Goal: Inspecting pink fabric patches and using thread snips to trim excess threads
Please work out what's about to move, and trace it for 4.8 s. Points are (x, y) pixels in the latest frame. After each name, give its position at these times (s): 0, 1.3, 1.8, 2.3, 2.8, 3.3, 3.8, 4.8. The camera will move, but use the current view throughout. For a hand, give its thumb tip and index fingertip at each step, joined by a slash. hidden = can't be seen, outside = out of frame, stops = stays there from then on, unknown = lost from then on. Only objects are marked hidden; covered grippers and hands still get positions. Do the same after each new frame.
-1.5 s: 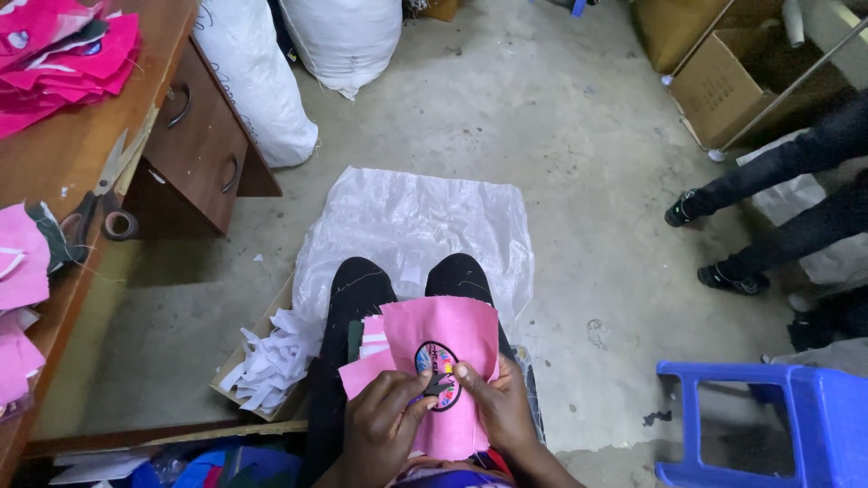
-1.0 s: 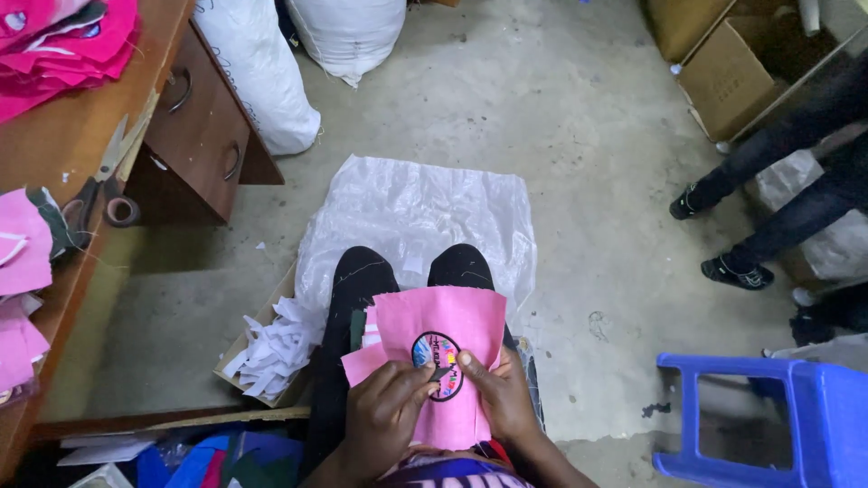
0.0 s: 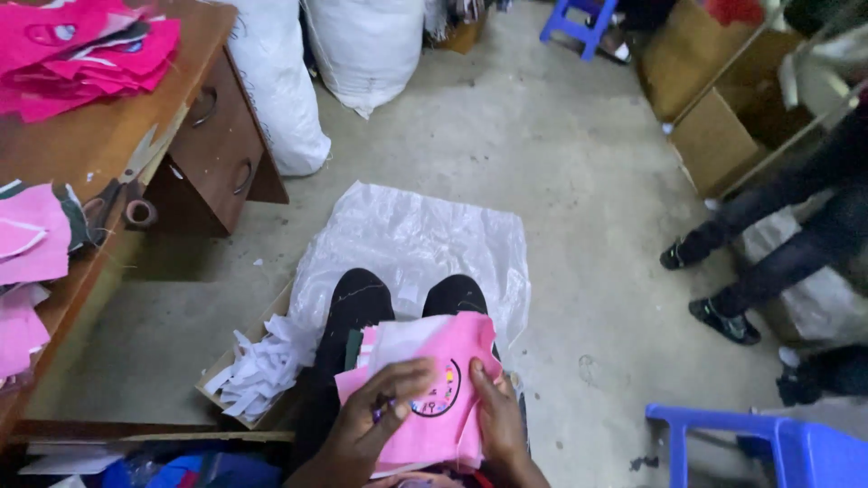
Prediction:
thread snips with purple handle: (385, 405) hidden hidden hidden hidden (414, 397) (413, 407) (413, 409)
pink fabric patch with round logo: (434, 388) (363, 375) (363, 375) (363, 375) hidden hidden hidden hidden
pink fabric patch with round logo and white backing: hidden outside outside outside (414, 351) (425, 390) (416, 393) (412, 396)
left hand: (404, 396)/(420, 363) (184, 310)/(172, 291) outside (3, 242)/outside (393, 432)/(403, 415) (420, 421)/(417, 370) (417, 422)/(420, 387) (413, 421)/(418, 386)

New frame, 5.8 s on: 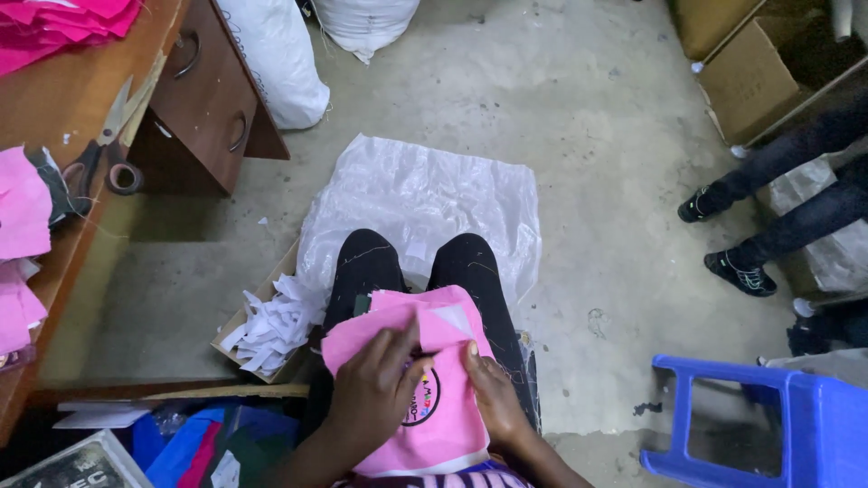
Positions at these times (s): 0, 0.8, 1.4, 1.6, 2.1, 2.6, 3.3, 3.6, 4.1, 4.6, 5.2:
thread snips with purple handle: (414, 361) (426, 379) (401, 360) (429, 385) (430, 386) (432, 387) (438, 380) (436, 379) (436, 376) (426, 375) (327, 327)
pink fabric patch with round logo and white backing: (414, 386) (416, 385) (431, 366) (429, 367) (432, 370) (434, 370) (434, 371) (433, 372) (432, 374) (433, 376) (415, 314)
left hand: (426, 365)/(418, 316) (450, 394)/(437, 324) (407, 371)/(405, 335) (431, 400)/(440, 364) (429, 401)/(436, 365) (430, 402)/(437, 367) (431, 392)/(436, 367) (424, 394)/(439, 368) (429, 388)/(436, 362) (429, 387)/(429, 356) (353, 314)/(365, 312)
right hand: (473, 353)/(452, 373) (475, 349)/(452, 360) (466, 362)/(458, 351) (461, 367)/(456, 352) (482, 348)/(468, 352) (480, 342)/(459, 354) (482, 360)/(471, 355) (481, 353)/(466, 352) (479, 359)/(468, 355) (478, 358)/(465, 355) (544, 341)/(456, 315)

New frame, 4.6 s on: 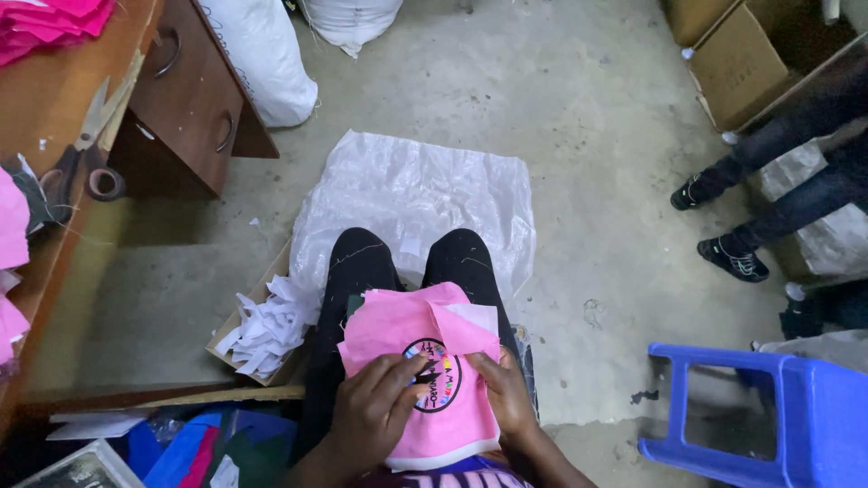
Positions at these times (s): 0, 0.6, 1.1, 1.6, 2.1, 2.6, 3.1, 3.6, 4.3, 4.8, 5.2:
thread snips with purple handle: (419, 375) (317, 331) (288, 337) (402, 366) (409, 370) (409, 366) (398, 358) stops
pink fabric patch with round logo and white backing: (427, 375) (407, 314) (439, 344) (450, 349) stops
left hand: (422, 388)/(422, 357) (343, 317)/(355, 313) (300, 327)/(299, 297) (398, 390)/(402, 333) (399, 391)/(407, 349) (404, 383)/(404, 350) (394, 375)/(391, 351) (398, 378)/(396, 352) (398, 386)/(398, 356) (394, 380)/(394, 349) (396, 376)/(395, 354)
right hand: (472, 356)/(459, 353) (537, 336)/(449, 313) (455, 385)/(451, 375) (480, 375)/(466, 352) (477, 378)/(460, 351) (469, 377)/(464, 385) (478, 369)/(460, 374) (477, 371)/(459, 379) (483, 370)/(455, 354) (481, 372)/(465, 380) (478, 375)/(459, 369)

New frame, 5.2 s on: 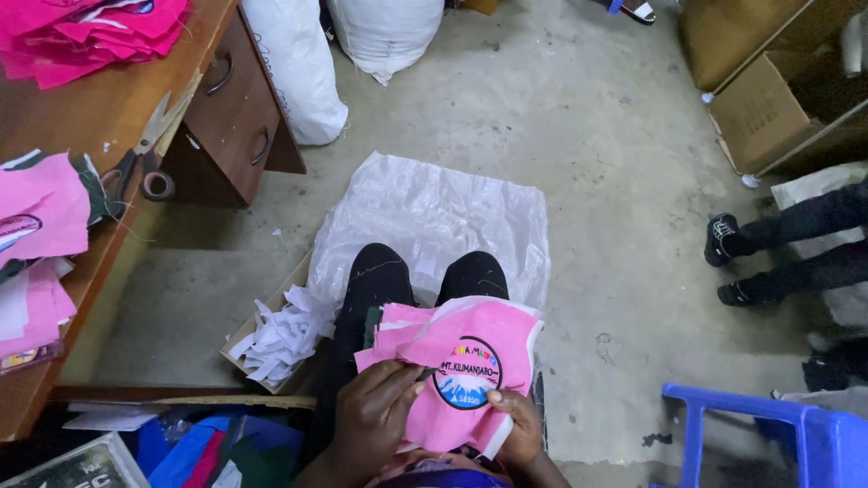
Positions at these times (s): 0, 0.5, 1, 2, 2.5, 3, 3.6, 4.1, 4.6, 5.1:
thread snips with purple handle: (420, 375) (423, 384) (434, 383) (434, 375) (435, 373) (434, 385) (450, 388) (447, 387) (447, 385) (445, 380)
left hand: (419, 388)/(420, 367) (423, 399)/(426, 364) (426, 399)/(433, 362) (432, 392)/(434, 363) (431, 390)/(434, 363) (435, 398)/(438, 363) (440, 404)/(451, 375) (444, 404)/(456, 374) (442, 398)/(452, 371) (447, 396)/(449, 364)
right hand: (494, 397)/(475, 389) (486, 419)/(478, 399) (480, 408)/(476, 389) (482, 411)/(470, 392) (483, 401)/(467, 377) (488, 400)/(472, 375) (493, 388)/(477, 380) (481, 411)/(486, 383) (488, 403)/(471, 389) (489, 372)/(481, 361)

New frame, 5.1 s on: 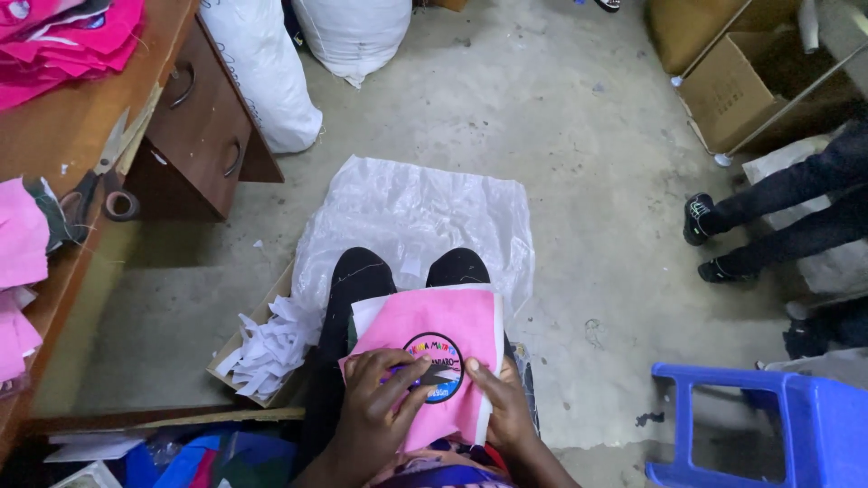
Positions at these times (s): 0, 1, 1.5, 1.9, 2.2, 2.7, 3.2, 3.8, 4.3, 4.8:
right hand: (472, 365)/(464, 356) (471, 368)/(460, 366) (461, 377)/(452, 381) (462, 375)/(450, 372) (462, 374)/(449, 370) (470, 369)/(456, 366) (470, 369)/(459, 368) (471, 372)/(464, 369) stops

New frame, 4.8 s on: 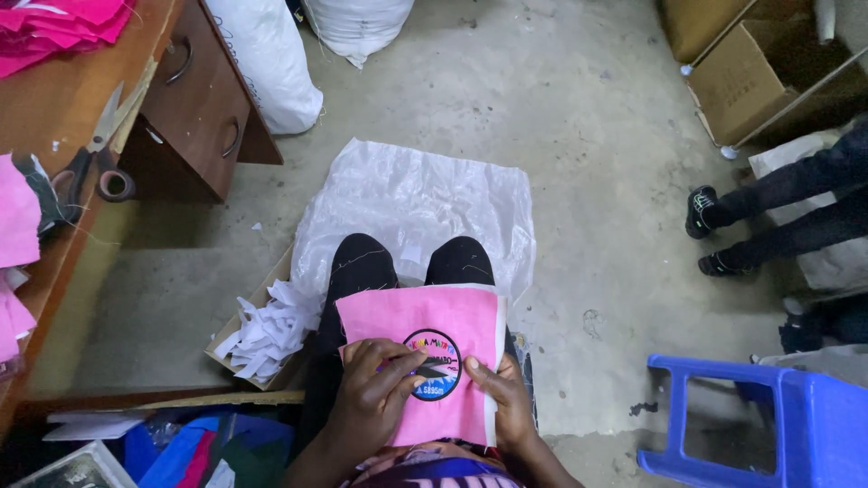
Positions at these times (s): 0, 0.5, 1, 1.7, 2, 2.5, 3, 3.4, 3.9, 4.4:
thread snips with purple handle: (426, 367) (425, 368) (425, 369) (426, 367) (424, 364) (407, 364) (419, 362) stops
right hand: (474, 363)/(468, 359) (471, 365)/(462, 358) (472, 366)/(465, 361) (467, 366)/(456, 363) (464, 362)/(449, 355) (462, 365)/(452, 355) (468, 366)/(462, 356) (462, 365)/(452, 359) stops

